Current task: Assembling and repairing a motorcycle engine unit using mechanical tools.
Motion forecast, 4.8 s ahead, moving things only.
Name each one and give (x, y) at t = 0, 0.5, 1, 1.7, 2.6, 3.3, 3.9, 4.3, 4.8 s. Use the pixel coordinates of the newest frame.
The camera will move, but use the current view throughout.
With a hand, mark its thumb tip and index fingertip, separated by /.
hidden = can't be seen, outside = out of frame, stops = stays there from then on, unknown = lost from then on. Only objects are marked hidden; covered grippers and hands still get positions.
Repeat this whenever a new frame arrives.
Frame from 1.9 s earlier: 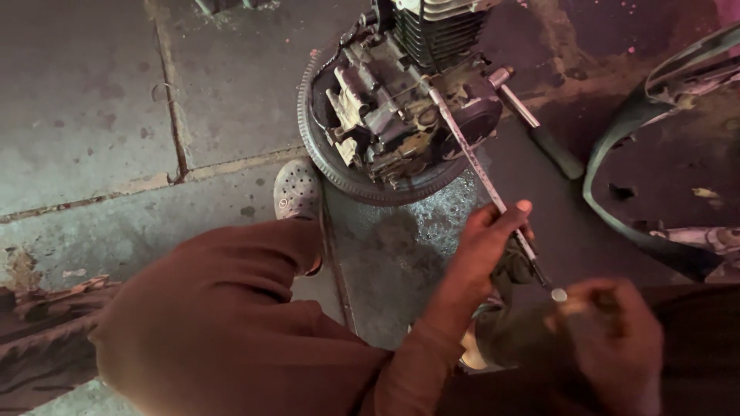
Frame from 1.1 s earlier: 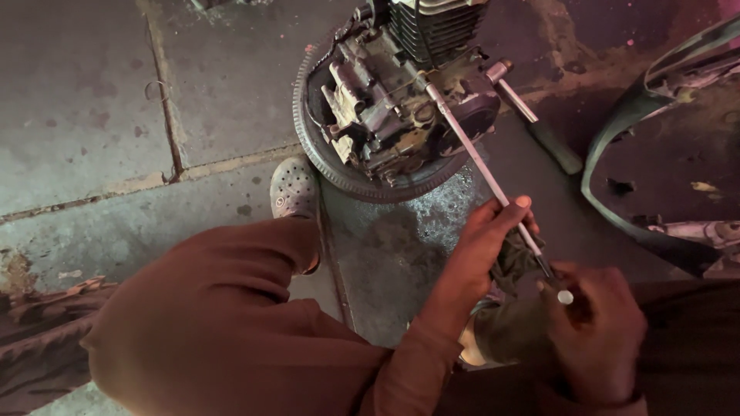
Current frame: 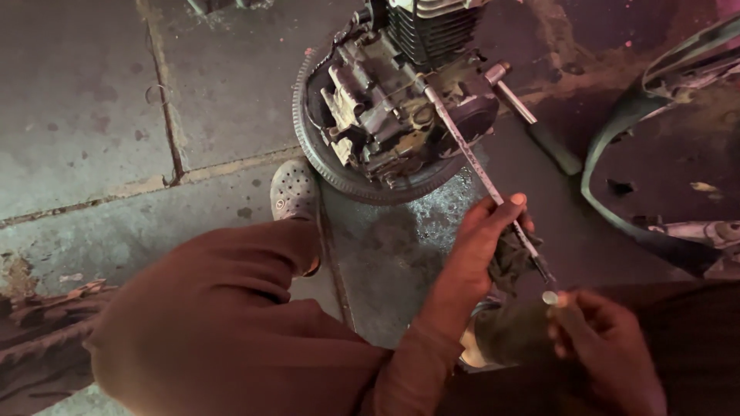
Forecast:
right hand: (564, 295)/(554, 304) (543, 286)/(553, 264) (581, 282)/(529, 319) (564, 296)/(556, 303) (561, 284)/(546, 298) (563, 292)/(541, 308) (582, 295)/(582, 284) (558, 291)/(564, 269) (575, 295)/(548, 317)

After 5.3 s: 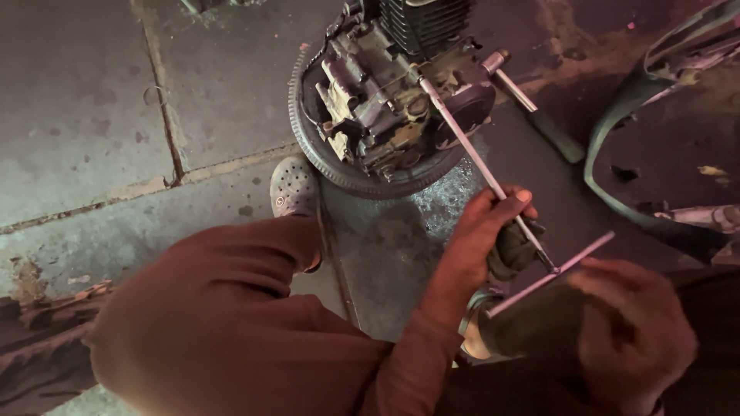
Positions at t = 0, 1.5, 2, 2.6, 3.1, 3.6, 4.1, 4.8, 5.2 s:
right hand: (591, 284)/(588, 267) (573, 278)/(554, 297) (588, 276)/(566, 288) (585, 274)/(564, 285) (598, 278)/(594, 263) (570, 296)/(572, 253) (577, 297)/(582, 260) (570, 275)/(567, 250) (632, 278)/(598, 305)

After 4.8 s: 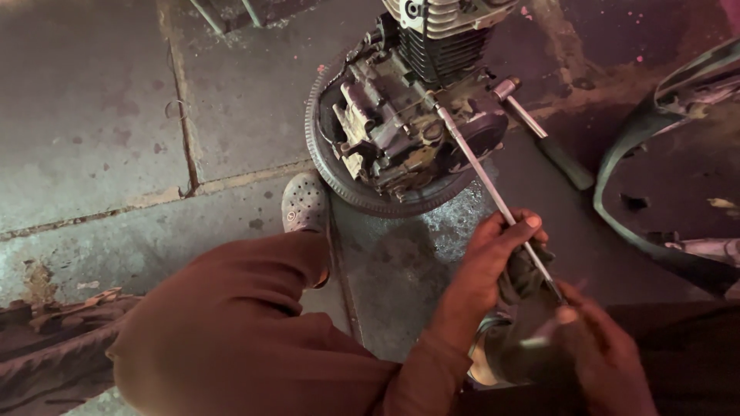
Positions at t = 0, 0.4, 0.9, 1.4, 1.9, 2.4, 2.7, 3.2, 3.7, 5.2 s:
steel T-handle socket wrench: (503, 208) (502, 209) (504, 209) (501, 208) (497, 207) (513, 217) (527, 217) (543, 207) (543, 195) (575, 173)
dark olive rag: (525, 272) (525, 270) (529, 265) (527, 267) (527, 269) (545, 286) (552, 291) (550, 290) (538, 282) (571, 288)
left hand: (533, 222)/(532, 221) (529, 219)/(531, 219) (534, 217)/(536, 214) (530, 217)/(531, 216) (532, 218)/(537, 215) (551, 232)/(544, 238) (563, 237)/(556, 242) (578, 243)/(577, 230) (560, 240)/(565, 211) (592, 257)/(598, 227)
right hand: (576, 301)/(573, 275) (638, 307)/(604, 332) (582, 314)/(581, 279) (648, 310)/(622, 304) (623, 331)/(609, 326) (599, 308)/(607, 303) (570, 315)/(573, 296) (585, 286)/(580, 268) (571, 261)/(568, 241) (621, 209)/(611, 211)

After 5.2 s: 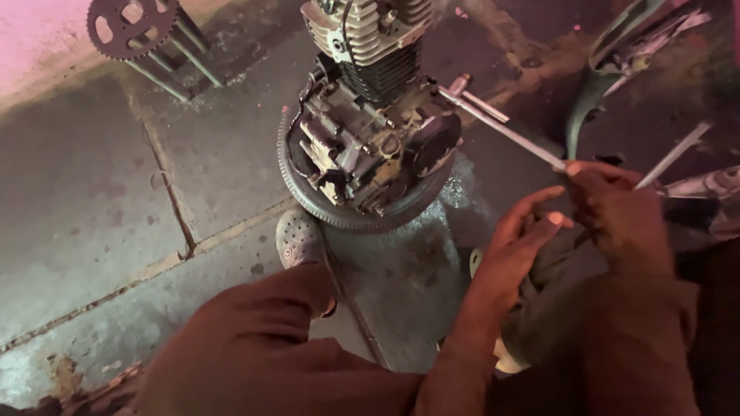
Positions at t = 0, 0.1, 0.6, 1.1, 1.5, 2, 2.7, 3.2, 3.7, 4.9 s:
steel T-handle socket wrench: (530, 147) (528, 150) (531, 156) (522, 149) (525, 157) (519, 174) (520, 175) (519, 163) stops
dark olive rag: (550, 254) (557, 258) (550, 257) (544, 239) (546, 211) (545, 183) (545, 175) (543, 174) (541, 174) hidden
left hand: (560, 220)/(561, 192) (564, 222)/(564, 194) (556, 222)/(554, 196) (553, 215)/(538, 184) (552, 187)/(535, 159) (552, 159)/(545, 144) (552, 156)/(547, 142) (549, 157)/(542, 140) (548, 151)/(545, 138) (564, 239)/(575, 266)
right hand: (578, 170)/(572, 173) (569, 175)/(565, 169) (578, 176)/(584, 195) (559, 177)/(554, 169) (573, 193)/(560, 197) (608, 214)/(582, 234) (579, 231)/(555, 256) (578, 207)/(554, 226) (600, 185)/(578, 197) (601, 187)/(610, 215)

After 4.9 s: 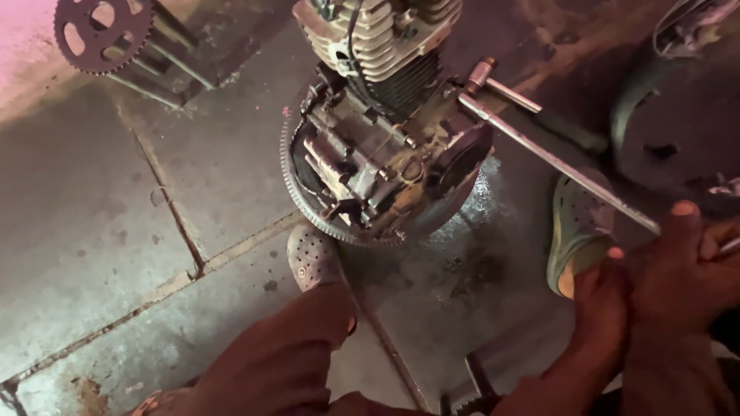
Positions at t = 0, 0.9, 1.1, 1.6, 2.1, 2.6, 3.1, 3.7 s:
steel T-handle socket wrench: (567, 170) (558, 180) (551, 179) (603, 209) (578, 208) (590, 206) (600, 214) (590, 210)
dark olive rag: hidden hidden hidden hidden (618, 317) (618, 305) (597, 305) (601, 296)
left hand: (622, 259)/(636, 292) (592, 234)/(617, 264) (582, 244)/(591, 258) (651, 272)/(659, 273) (649, 269)/(657, 263) (652, 288)/(660, 254) (620, 261)/(627, 239) (616, 244)/(621, 235)
right hand: (684, 212)/(696, 248) outside/(721, 252) (706, 249)/(681, 244) (665, 329)/(648, 319) (641, 291)/(626, 317) (646, 305)/(628, 284) (694, 326)/(686, 280) (693, 316)/(687, 264)

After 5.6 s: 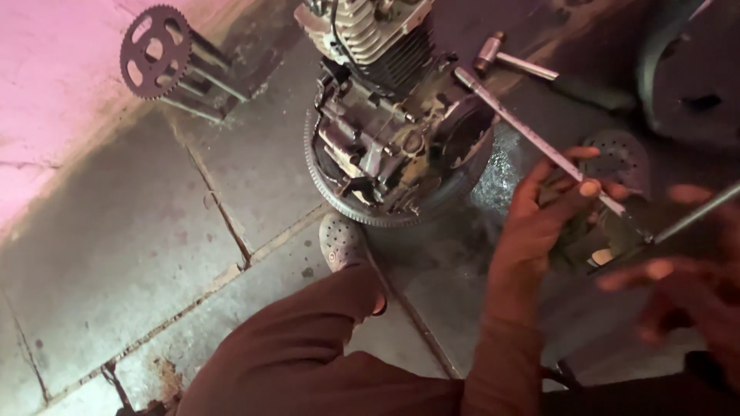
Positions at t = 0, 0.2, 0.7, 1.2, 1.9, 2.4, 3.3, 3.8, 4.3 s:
left hand: (594, 185)/(589, 164) (599, 187)/(593, 158) (582, 185)/(581, 166) (594, 190)/(591, 159) (591, 185)/(590, 155) (582, 187)/(582, 161) (583, 183)/(578, 145) (589, 180)/(582, 139) (580, 179)/(579, 144)

